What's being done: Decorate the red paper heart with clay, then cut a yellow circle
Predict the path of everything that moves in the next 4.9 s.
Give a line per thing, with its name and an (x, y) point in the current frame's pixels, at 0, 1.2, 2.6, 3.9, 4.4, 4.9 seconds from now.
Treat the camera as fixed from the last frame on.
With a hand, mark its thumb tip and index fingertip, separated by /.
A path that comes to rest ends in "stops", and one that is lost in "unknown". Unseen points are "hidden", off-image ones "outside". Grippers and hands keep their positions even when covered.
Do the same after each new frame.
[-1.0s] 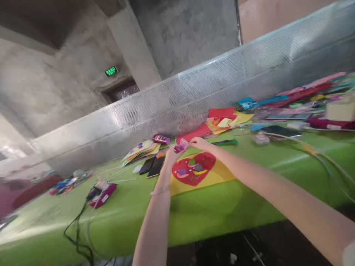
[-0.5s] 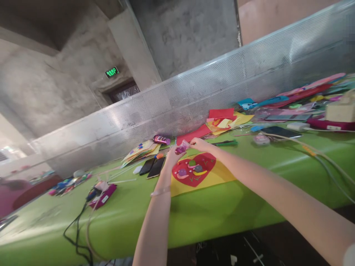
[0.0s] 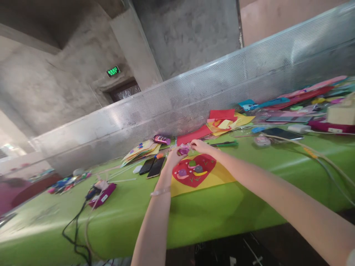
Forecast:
small bag of magenta clay: (183, 151) (194, 148) stops
small bag of bright pink clay: hidden (184, 146) (183, 144) (181, 148) (178, 150) (179, 151)
left hand: (186, 155)/(184, 149) (168, 147)/(163, 142) (179, 149)/(181, 150) (182, 147)/(183, 150) (180, 146)/(180, 149) (182, 149)/(181, 151)
right hand: (191, 147)/(190, 147) (195, 139)/(195, 138) (192, 144)/(181, 140) (188, 145)/(183, 147) (186, 147)/(181, 146) (184, 149)/(184, 150)

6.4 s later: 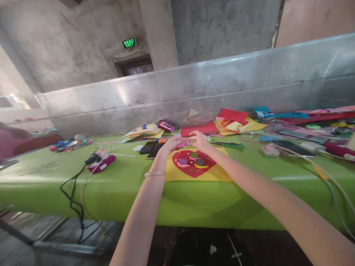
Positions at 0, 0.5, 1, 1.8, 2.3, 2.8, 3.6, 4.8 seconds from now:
small bag of bright pink clay: (183, 142) (183, 142) (183, 140) (185, 142) (182, 142) (179, 143) hidden (175, 145)
right hand: (188, 142)/(187, 141) (192, 132)/(191, 134) (191, 138)/(189, 138) (186, 140)/(186, 136) (164, 156)/(155, 154) (183, 141)/(180, 133) (205, 137)/(208, 142) outside/(299, 263)

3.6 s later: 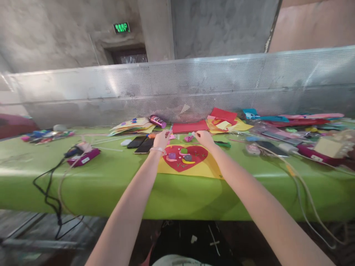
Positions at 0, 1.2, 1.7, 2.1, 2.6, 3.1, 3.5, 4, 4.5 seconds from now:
right hand: (195, 134)/(197, 139) (273, 259)/(263, 247) unknown

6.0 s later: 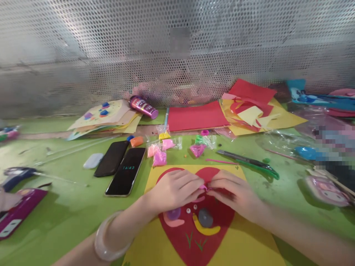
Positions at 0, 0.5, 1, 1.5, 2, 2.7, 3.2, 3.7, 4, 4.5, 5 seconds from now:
piece of pink clay: (203, 188) (201, 187) (202, 187) (195, 182) (191, 178) (193, 182) (192, 178) (192, 176) (197, 172) (204, 177) (204, 182)
left hand: (199, 190)/(203, 185) (201, 192)/(200, 188) (201, 192)/(201, 187) (193, 185)/(195, 180) (190, 181)/(193, 178) (190, 184)/(194, 179) (190, 181)/(194, 178) (191, 178)/(195, 175) (196, 175)/(199, 172) (203, 180)/(205, 176) (202, 186)/(205, 185)
right hand: (211, 190)/(210, 190) (212, 190)/(211, 190) (211, 188)/(211, 188) (218, 176)/(214, 176) (218, 172)/(219, 174) (220, 173)/(222, 176) (219, 172)/(219, 175) (221, 171)/(208, 171) (226, 165)/(215, 160) (213, 178)/(208, 175) (212, 186)/(206, 184)

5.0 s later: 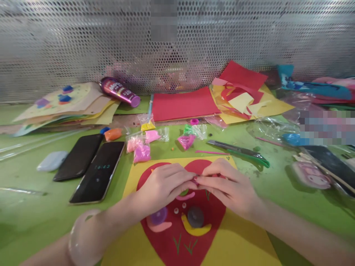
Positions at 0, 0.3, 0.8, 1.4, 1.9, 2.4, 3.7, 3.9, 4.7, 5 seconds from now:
piece of pink clay: (195, 180) (194, 183) (196, 183) (198, 187) stops
left hand: (192, 184)/(195, 182) (193, 187)/(196, 183) (192, 186)/(198, 182) (194, 192)/(197, 186) (193, 194)/(198, 188) (193, 193)/(197, 187) (194, 193)/(197, 187) (193, 193)/(195, 188) (193, 190)/(197, 185) (193, 190)/(197, 185)
right hand: (204, 184)/(197, 183) (206, 185)/(199, 183) (205, 186)/(198, 182) (208, 187)/(203, 186) (208, 189)/(205, 189) (207, 190)/(203, 189) (210, 189)/(204, 188) (219, 175)/(210, 173) (219, 163)/(222, 167) (218, 164)/(221, 167)

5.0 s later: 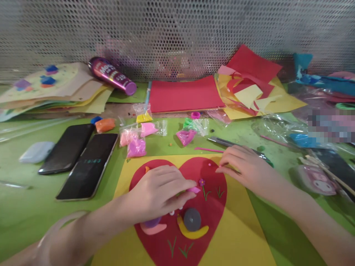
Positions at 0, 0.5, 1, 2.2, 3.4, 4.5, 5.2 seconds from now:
piece of pink clay: (195, 190) (195, 190) (195, 190) (197, 202) (199, 201) (198, 200) (197, 199)
left hand: (191, 193)/(196, 188) (189, 194)/(195, 189) (190, 195)/(195, 189) (192, 206)/(197, 201) (194, 203)/(198, 199) (193, 201)/(199, 196) (192, 200)/(198, 195)
right hand: (220, 164)/(222, 168) (221, 163)/(219, 166) (239, 158)/(231, 154) (214, 216)/(201, 206) (219, 208)/(205, 203) (227, 161)/(223, 161) (215, 171)/(214, 171)

